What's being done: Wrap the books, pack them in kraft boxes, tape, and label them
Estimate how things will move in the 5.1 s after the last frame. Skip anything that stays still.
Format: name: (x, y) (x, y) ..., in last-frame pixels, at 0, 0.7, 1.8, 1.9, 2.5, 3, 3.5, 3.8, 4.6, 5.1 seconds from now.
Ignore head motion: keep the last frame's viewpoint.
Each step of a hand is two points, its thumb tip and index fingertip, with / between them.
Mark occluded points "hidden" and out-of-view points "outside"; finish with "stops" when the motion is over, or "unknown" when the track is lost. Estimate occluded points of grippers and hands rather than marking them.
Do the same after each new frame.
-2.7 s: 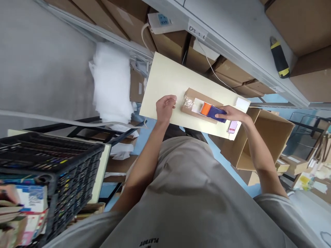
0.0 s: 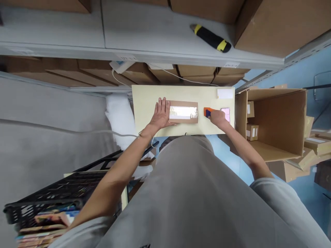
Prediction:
kraft cardboard box: (180, 112) (171, 115) (178, 112) (180, 111) (176, 103) (174, 109) (167, 108) stops
orange and blue tape dispenser: (199, 99) (149, 18) (151, 20) (151, 20) (151, 20) (151, 20) (151, 20) (155, 16) (193, 119) (202, 134)
left hand: (182, 125)/(170, 102) (171, 66)/(163, 42) (166, 109)/(163, 106) (164, 109)/(163, 106) (159, 111)/(158, 107) (159, 124)/(159, 119) (140, 85)/(138, 75) (126, 80)/(123, 67) (194, 130)/(191, 129) (187, 139)/(180, 131)

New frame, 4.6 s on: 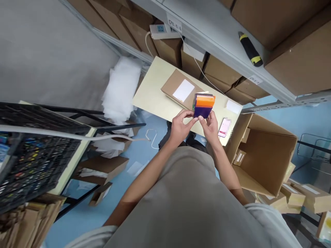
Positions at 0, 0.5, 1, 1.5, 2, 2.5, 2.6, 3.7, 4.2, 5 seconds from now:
kraft cardboard box: (181, 90) (181, 90) (181, 90) (181, 90) (181, 90) (181, 90) (181, 90) (188, 93) (191, 98) (186, 101)
orange and blue tape dispenser: (203, 105) (203, 126) (202, 133) (209, 133) (207, 123) (207, 121) (207, 121) (213, 126) (206, 113) (215, 127)
left hand: (198, 116)/(195, 115) (187, 122)/(184, 112) (194, 133)/(193, 132) (170, 120)/(171, 120) (178, 105)/(178, 107) (178, 102)/(177, 101) (178, 102)/(175, 100) (184, 105)/(179, 97) (180, 106)/(178, 99) (187, 103)/(180, 95)
right hand: (199, 116)/(201, 111) (199, 135)/(200, 129) (203, 139)/(202, 132) (209, 138)/(213, 136) (207, 128)/(210, 128) (206, 126)/(210, 124) (206, 126)/(210, 124) (212, 130)/(215, 127) (209, 117)/(208, 115) (212, 132)/(215, 128)

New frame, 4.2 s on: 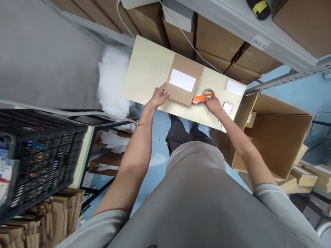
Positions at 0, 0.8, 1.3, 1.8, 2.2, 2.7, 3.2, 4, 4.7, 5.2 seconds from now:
kraft cardboard box: (184, 81) (178, 85) (176, 86) (169, 82) (170, 83) (173, 83) (174, 83) (152, 74) (174, 84) (174, 86)
orange and blue tape dispenser: (204, 98) (215, 113) (209, 97) (190, 109) (209, 111) (203, 101) (206, 90) outside hidden hidden
left hand: (172, 92)/(170, 84) (180, 88)/(171, 79) (179, 90)/(173, 79) (191, 93)/(179, 81) (190, 96)/(180, 82) (189, 101)/(182, 85) (187, 103)/(184, 87) (167, 2)/outside (178, 103)/(183, 96) (177, 104)/(181, 95)
right hand: (208, 102)/(206, 100) (213, 119)/(215, 114) (211, 101)/(211, 98) (188, 115)/(187, 114) (210, 117)/(210, 113) (203, 107)/(206, 101) (204, 94)/(208, 94) outside (187, 111)/(187, 113) (181, 107)/(180, 108)

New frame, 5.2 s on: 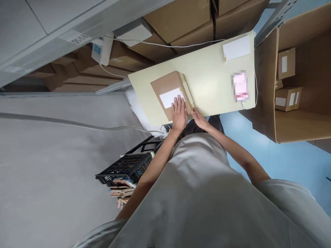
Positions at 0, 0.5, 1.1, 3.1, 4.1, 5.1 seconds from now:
kraft cardboard box: (172, 96) (172, 95) (172, 95) (178, 92) (172, 91) (172, 91)
left hand: (185, 109)/(183, 97) (186, 108)/(184, 96) (187, 108)/(185, 96) (164, 103)/(165, 101) (224, 63)/(225, 60) (224, 56)/(225, 57)
right hand: (189, 110)/(192, 107) (191, 103)/(192, 102) (192, 104)/(193, 103) (189, 73)/(193, 73) (247, 51)/(246, 51) (250, 45)/(247, 50)

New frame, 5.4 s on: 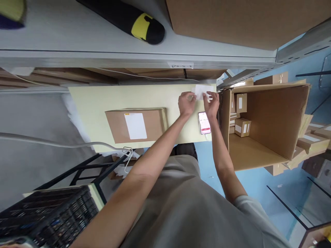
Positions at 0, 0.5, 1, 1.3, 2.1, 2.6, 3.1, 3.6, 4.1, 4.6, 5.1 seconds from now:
white shipping label: (205, 91) (219, 92) (221, 92) (224, 97) (173, 118) (86, 183) outside outside outside outside outside
left hand: (194, 96)/(196, 95) (209, 103)/(211, 92) (210, 99)/(213, 90) (210, 98)/(214, 90) (167, 135)/(171, 132) (31, 228)/(89, 186) outside outside outside outside (16, 192)/(22, 191)
right hand: (204, 92)/(205, 92) (228, 85)/(225, 88) (231, 87)/(227, 92) (235, 94)/(230, 98) (170, 136)/(172, 127) (68, 208)/(77, 165) outside outside outside outside outside

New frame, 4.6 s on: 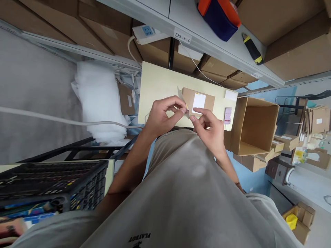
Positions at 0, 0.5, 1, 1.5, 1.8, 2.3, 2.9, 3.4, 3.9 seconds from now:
white shipping label: (184, 102) (186, 107) (202, 113) (202, 109) (210, 106) (222, 106) (226, 108) (217, 110) (208, 114)
left hand: (189, 110)/(186, 112) (179, 109)/(180, 110) unknown
right hand: (189, 117)/(189, 108) (192, 107)/(194, 112) (210, 110)/(212, 118) (211, 109)/(211, 115) (215, 105)/(214, 110) (228, 105)/(226, 111) (235, 107)/(230, 113) (225, 112)/(223, 114) (213, 115)/(213, 117)

